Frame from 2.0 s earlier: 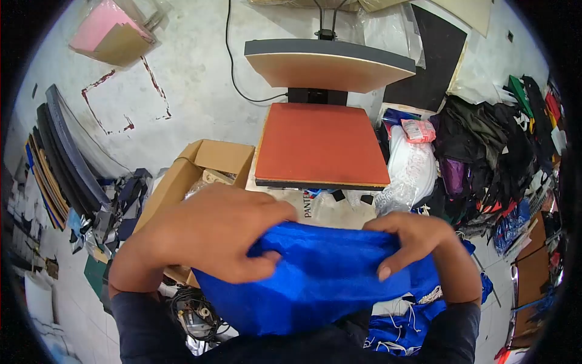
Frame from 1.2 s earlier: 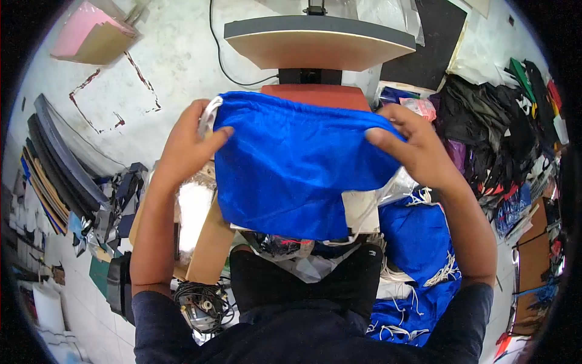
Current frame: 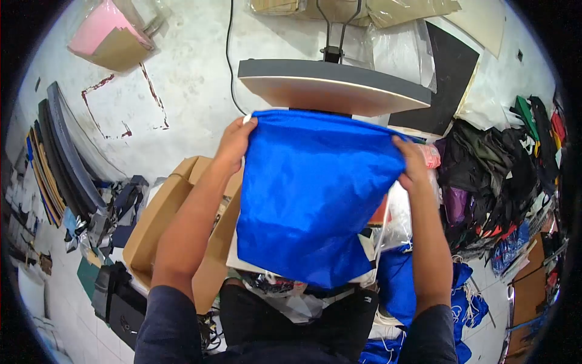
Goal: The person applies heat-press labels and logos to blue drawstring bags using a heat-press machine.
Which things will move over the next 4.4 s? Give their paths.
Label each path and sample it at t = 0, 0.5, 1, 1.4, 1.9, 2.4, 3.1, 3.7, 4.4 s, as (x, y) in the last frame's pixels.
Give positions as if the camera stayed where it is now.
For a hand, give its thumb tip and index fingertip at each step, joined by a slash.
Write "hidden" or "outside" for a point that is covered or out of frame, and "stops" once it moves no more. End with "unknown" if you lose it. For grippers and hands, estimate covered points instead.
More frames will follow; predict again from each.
blue drawstring bag: (311, 191) (313, 184) (313, 179) (316, 177) (317, 177) (313, 176) (321, 162) (323, 158) (325, 178)
left hand: (256, 122)/(261, 125) (277, 122)/(271, 124) (276, 122)/(268, 123) (274, 121)/(273, 126) (272, 121)/(270, 129) (255, 149)/(254, 150) (276, 222)/(268, 196) (276, 209)/(272, 204) (247, 232)/(242, 224)
right hand: (394, 139)/(389, 136) (362, 133)/(370, 132) (359, 130)/(366, 128) (362, 135)/(366, 135) (364, 139)/(366, 135) (363, 139)/(370, 138) (376, 139)/(380, 137) (381, 160)/(382, 152) (393, 237)/(400, 225)

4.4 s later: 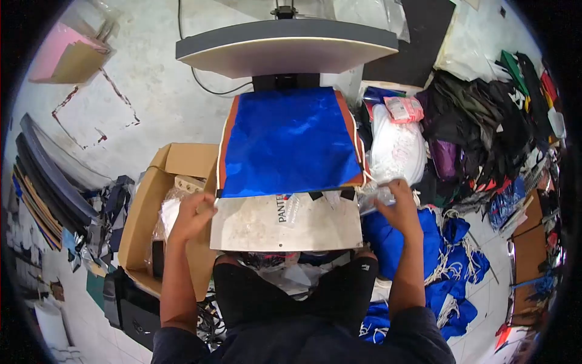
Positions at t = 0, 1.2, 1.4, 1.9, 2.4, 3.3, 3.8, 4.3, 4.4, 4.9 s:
blue drawstring bag: (289, 143) (296, 143) (290, 143) (289, 145) (289, 149) (294, 155) (292, 152) (285, 146) stops
left hand: (218, 213)/(213, 205) (230, 200)/(230, 196) (219, 195)/(220, 193) (216, 173)/(218, 166) (209, 148)/(216, 151) (242, 98)/(243, 95) (230, 119)/(228, 125) (215, 170)/(216, 172) (212, 173)/(213, 173) (210, 183)/(205, 173)
right hand: (375, 199)/(382, 185) (378, 203)/(379, 187) (374, 198)/(375, 181) (326, 109)/(335, 92) (317, 96)/(333, 88) (334, 90)/(334, 88) (335, 98)/(341, 99) (366, 162)/(370, 154) (362, 173)/(367, 163) (352, 196)/(366, 170)

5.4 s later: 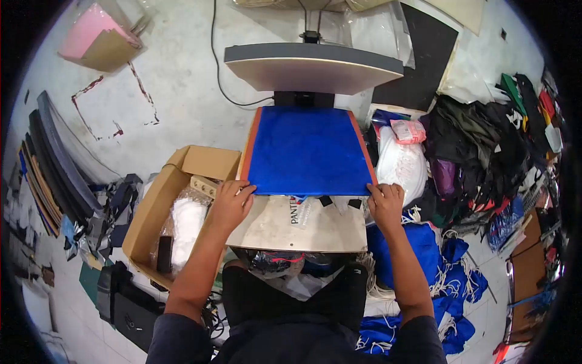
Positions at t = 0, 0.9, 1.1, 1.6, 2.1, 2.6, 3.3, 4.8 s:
large PNM logo transfer sheet: hidden hidden hidden (186, 221) (171, 221) (176, 208) (285, 188) (310, 134)
left hand: (250, 196)/(253, 188) (192, 243)/(182, 238) (194, 243)/(181, 238) (188, 235)/(184, 234) (159, 221)/(159, 221) (164, 205)/(165, 193) (238, 184)/(237, 169) (283, 154)/(277, 140)
right hand: (373, 198)/(371, 186) (337, 299)/(340, 290) (338, 295)/(343, 287) (332, 287)/(335, 280) (331, 285)/(335, 278) (294, 275)/(295, 270) (327, 188)/(332, 192) (338, 153)/(341, 143)

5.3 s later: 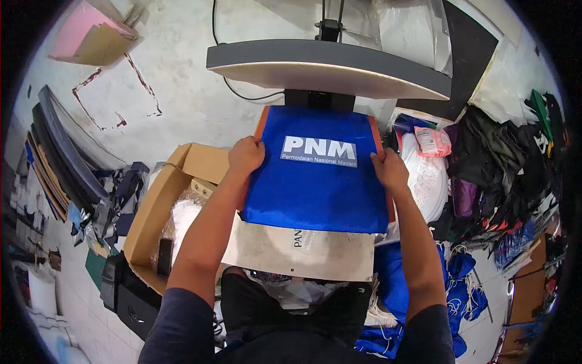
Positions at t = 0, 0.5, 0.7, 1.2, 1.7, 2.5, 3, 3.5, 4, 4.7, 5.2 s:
small white-lettered transfer label: hidden hidden hidden hidden hidden hidden hidden hidden hidden (180, 254) (166, 245)
left hand: (263, 145)/(257, 145) (266, 145)/(254, 137) (266, 146)/(256, 136) (284, 173)/(280, 155) (286, 174)/(280, 156) unknown
right hand: (371, 157)/(380, 153) (372, 156)/(381, 151) (372, 157)/(382, 152) (353, 178)/(358, 162) (351, 179)/(360, 162) (350, 180)/(359, 164) (350, 180)/(360, 163) (414, 228)/(415, 222) (334, 322)/(338, 324) (335, 311)/(340, 314) (319, 309)/(323, 307)

